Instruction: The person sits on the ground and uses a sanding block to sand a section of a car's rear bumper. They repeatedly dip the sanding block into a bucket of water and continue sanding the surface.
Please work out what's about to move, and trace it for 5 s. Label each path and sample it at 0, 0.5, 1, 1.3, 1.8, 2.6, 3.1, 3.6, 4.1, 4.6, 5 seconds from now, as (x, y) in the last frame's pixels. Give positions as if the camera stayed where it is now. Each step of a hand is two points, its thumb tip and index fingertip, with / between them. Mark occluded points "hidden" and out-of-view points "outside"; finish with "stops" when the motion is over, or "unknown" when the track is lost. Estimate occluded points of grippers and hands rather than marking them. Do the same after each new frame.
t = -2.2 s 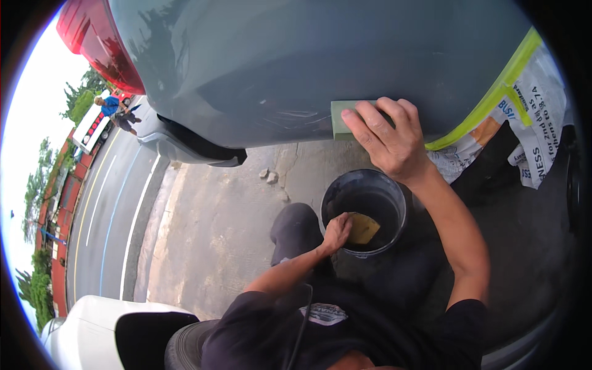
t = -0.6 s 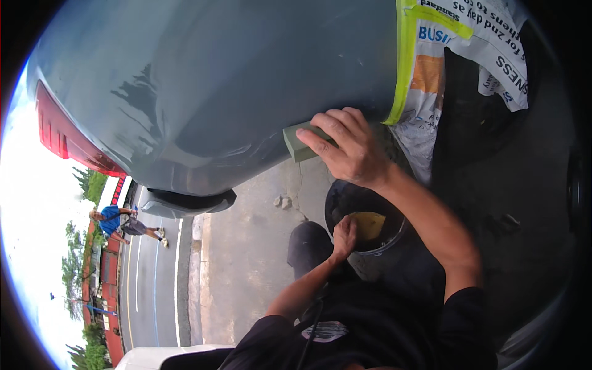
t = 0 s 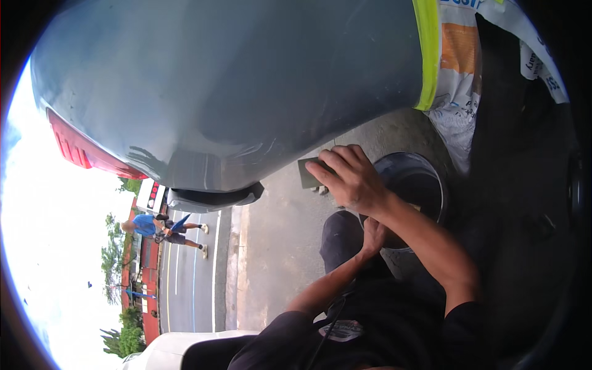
green sanding block: (313, 172) (408, 186) (392, 190) (384, 198) (402, 192) (409, 187) (408, 186) (415, 181) (413, 183) (411, 186) (407, 181)
yellow sandpaper sheet: (392, 206) (378, 191) (395, 178) (389, 190) (409, 181) (413, 177) (415, 174) (416, 171) (417, 173) (418, 174) (413, 170)
left hand: (381, 215)/(383, 210) (360, 194)/(368, 192) (379, 200)/(381, 191) (382, 207)/(377, 197) (382, 208)/(374, 194) (279, 177)/(234, 146) unknown
right hand: (326, 178)/(313, 165) (405, 197)/(407, 176) (393, 204)/(400, 177) (387, 218)/(387, 190) (404, 208)/(406, 181) (414, 198)/(413, 176) (409, 199)/(410, 176) stops

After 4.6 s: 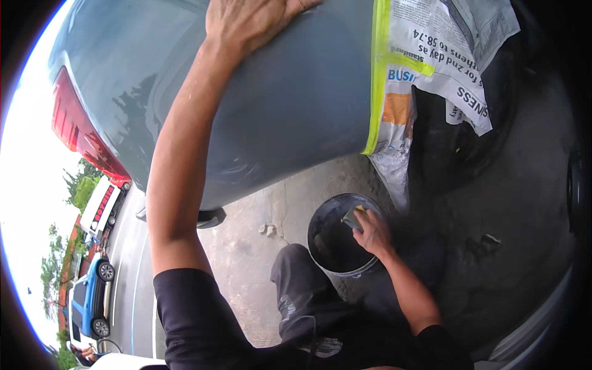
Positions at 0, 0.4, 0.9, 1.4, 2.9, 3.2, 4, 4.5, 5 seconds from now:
left hand: (335, 5)/outside (329, 244)/(337, 222) (321, 248)/(314, 220) (397, 64)/outside (222, 78)/(173, 39) (344, 164)/(351, 119) (356, 146)/(366, 97) (253, 31)/outside (336, 229)/(357, 203)

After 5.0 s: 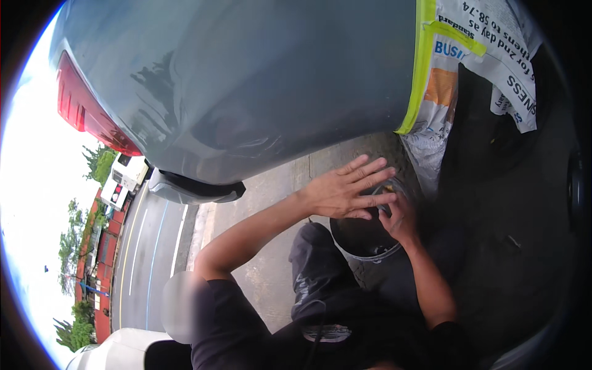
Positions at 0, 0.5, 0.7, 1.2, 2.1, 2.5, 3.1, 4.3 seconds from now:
left hand: (368, 214)/(394, 189) (386, 131)/(397, 78) (390, 213)/(412, 194) (232, 84)/(179, 39) (322, 236)/(314, 204) (287, 66)/outside (325, 104)/(276, 41) (282, 234)/(270, 223)

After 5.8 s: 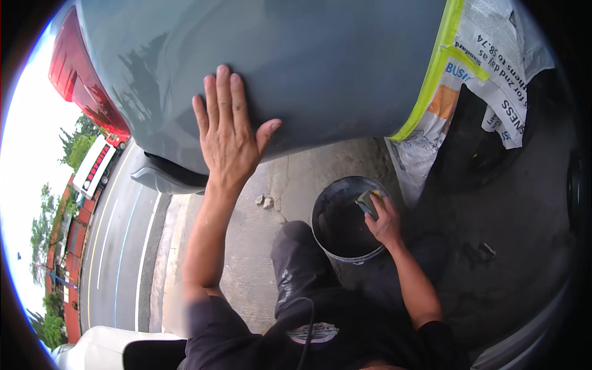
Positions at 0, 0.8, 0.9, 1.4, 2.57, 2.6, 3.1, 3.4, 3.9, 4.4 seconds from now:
left hand: (277, 116)/(232, 76) (290, 181)/(259, 141) (289, 138)/(244, 90) (375, 108)/(349, 44) (320, 147)/(290, 102) (301, 156)/(267, 119) (295, 271)/(296, 277) (315, 226)/(316, 198) (369, 84)/(331, 11) (254, 99)/(192, 58)

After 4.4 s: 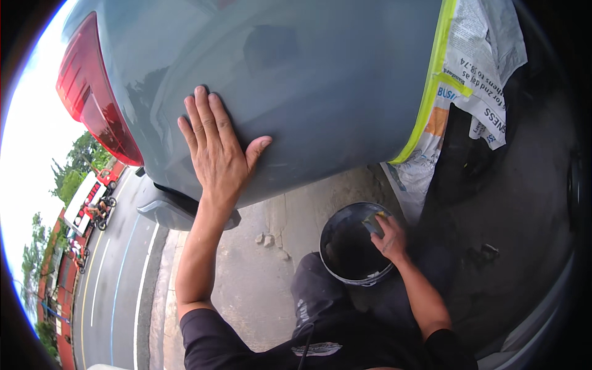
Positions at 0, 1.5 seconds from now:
left hand: (277, 131)/(217, 88) (228, 198)/(200, 178)

